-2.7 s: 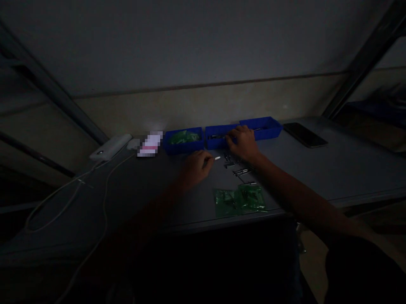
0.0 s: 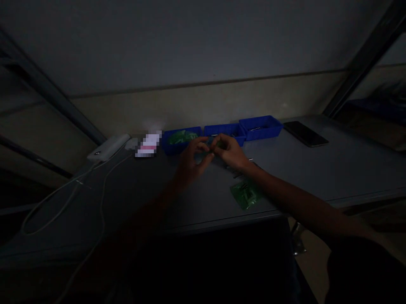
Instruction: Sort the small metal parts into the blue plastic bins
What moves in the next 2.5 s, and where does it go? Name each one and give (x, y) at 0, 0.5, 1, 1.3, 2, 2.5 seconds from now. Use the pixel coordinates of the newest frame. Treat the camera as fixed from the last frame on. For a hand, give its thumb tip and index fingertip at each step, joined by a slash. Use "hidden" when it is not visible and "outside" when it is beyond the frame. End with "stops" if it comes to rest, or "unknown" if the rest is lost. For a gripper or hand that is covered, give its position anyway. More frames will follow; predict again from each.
small green plastic bag: (204, 152) (184, 138) (176, 136) (176, 136) (188, 136) hidden
small green plastic bag: (246, 194) (246, 194) (246, 194) (246, 194) (246, 194) (245, 186)
left hand: (212, 154)/(208, 139) (186, 138)/(183, 135) (172, 139)/(171, 133) (174, 141)/(173, 134) (188, 140)/(187, 134) (245, 197)/(249, 189)
right hand: (208, 145)/(212, 146) (208, 147)/(210, 131) (209, 148)/(210, 135) (209, 149)/(209, 139) (212, 148)/(211, 141) (222, 138)/(220, 138)

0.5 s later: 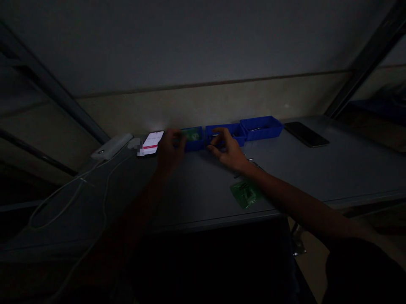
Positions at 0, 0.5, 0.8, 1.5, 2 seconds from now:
small green plastic bag: (185, 138) (177, 136) (177, 136) (189, 136) hidden
left hand: (187, 138)/(184, 135) (173, 139)/(172, 133) (176, 141)/(174, 134) (189, 140)/(188, 134) (245, 196)/(249, 189)
right hand: (208, 147)/(211, 132) (209, 148)/(211, 135) (210, 149)/(210, 139) (212, 148)/(211, 141) (222, 139)/(221, 138)

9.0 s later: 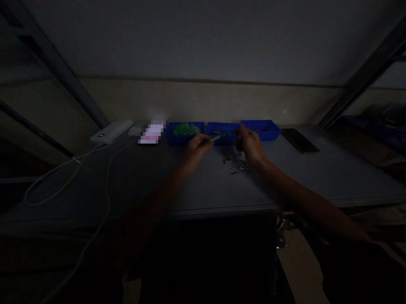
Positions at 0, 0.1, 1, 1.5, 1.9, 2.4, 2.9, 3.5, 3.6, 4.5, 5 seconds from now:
left hand: (213, 144)/(211, 140) (211, 141)/(211, 138) (211, 140)/(209, 139) (213, 145)/(212, 141) (205, 135)/(209, 141) (208, 139)/(211, 138) (208, 134)/(210, 142) (210, 143)/(210, 140) (210, 144)/(210, 142) (205, 137)/(205, 133) (208, 144)/(209, 141)
right hand: (234, 124)/(229, 132) (225, 127)/(224, 134) (224, 142)/(220, 143) (222, 131)/(224, 139) (218, 141)/(220, 141) (218, 140)/(218, 141) (221, 140)/(219, 144) (225, 133)/(222, 142) (222, 135)/(223, 143) (227, 131)/(220, 135) (222, 138)/(223, 128)

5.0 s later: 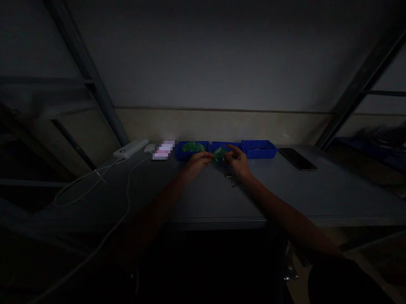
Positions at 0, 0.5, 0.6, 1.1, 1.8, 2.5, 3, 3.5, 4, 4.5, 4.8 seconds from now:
small green plastic bag: (219, 155) (214, 156) (214, 155) (219, 158) (215, 152) (219, 154) (209, 158) (183, 146) (197, 147) (194, 147) hidden
left hand: (211, 160)/(213, 157) (211, 155)/(210, 159) (211, 157)/(209, 158) (211, 162)/(215, 161) (213, 157)/(214, 159) (212, 157)/(216, 157) (209, 155)/(209, 151) (180, 146)/(184, 142) (193, 150)/(196, 149) (188, 147)/(189, 142) (214, 162)/(219, 158)
right hand: (224, 154)/(225, 147) (221, 162)/(217, 163) (222, 162)/(217, 163) (222, 152)/(223, 161) (221, 157)/(217, 157) (221, 156)/(223, 162) (221, 161)/(215, 158) (224, 158)/(221, 155) (224, 158)/(221, 159) (229, 160)/(228, 161) (223, 158)/(220, 167)

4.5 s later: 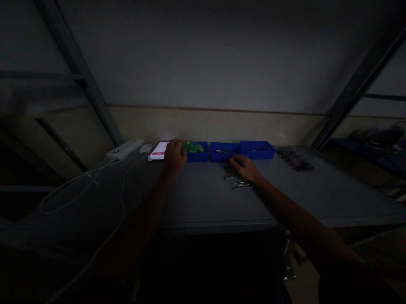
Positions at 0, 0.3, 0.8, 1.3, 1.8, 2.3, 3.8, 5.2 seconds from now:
left hand: (186, 148)/(188, 142) (214, 163)/(219, 159) (220, 174)/(223, 173) (216, 165)/(217, 168) (211, 158)/(211, 165) (211, 157)/(210, 164) (222, 168)/(223, 169) (210, 159)/(211, 158)
right hand: (229, 161)/(227, 162) (223, 159)/(219, 168) (230, 152)/(224, 161) (216, 158)/(217, 164) (218, 159)/(219, 163) (217, 160)/(217, 161) (232, 152)/(237, 149) (233, 163)/(235, 156)

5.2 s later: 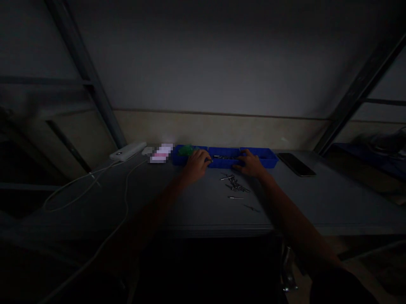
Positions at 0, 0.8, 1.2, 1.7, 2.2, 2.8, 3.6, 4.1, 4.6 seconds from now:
small silver metal pin: (210, 160) (214, 161) (218, 161) (218, 161) (218, 161) (226, 159) hidden hidden hidden
left hand: (210, 162)/(211, 161) (212, 161)/(215, 157) (216, 164)/(216, 162) (215, 163)/(216, 163) (214, 162)/(216, 165) (219, 168)/(220, 169) (217, 172)/(218, 175) (215, 167)/(218, 172) (212, 166)/(214, 170)
right hand: (233, 166)/(235, 160) (216, 168)/(214, 164) (219, 161)/(218, 164) (218, 164)/(218, 163) (219, 163)/(218, 161) (226, 157)/(227, 160) (244, 155)/(243, 156) (250, 164)/(252, 161) (233, 148)/(238, 142)

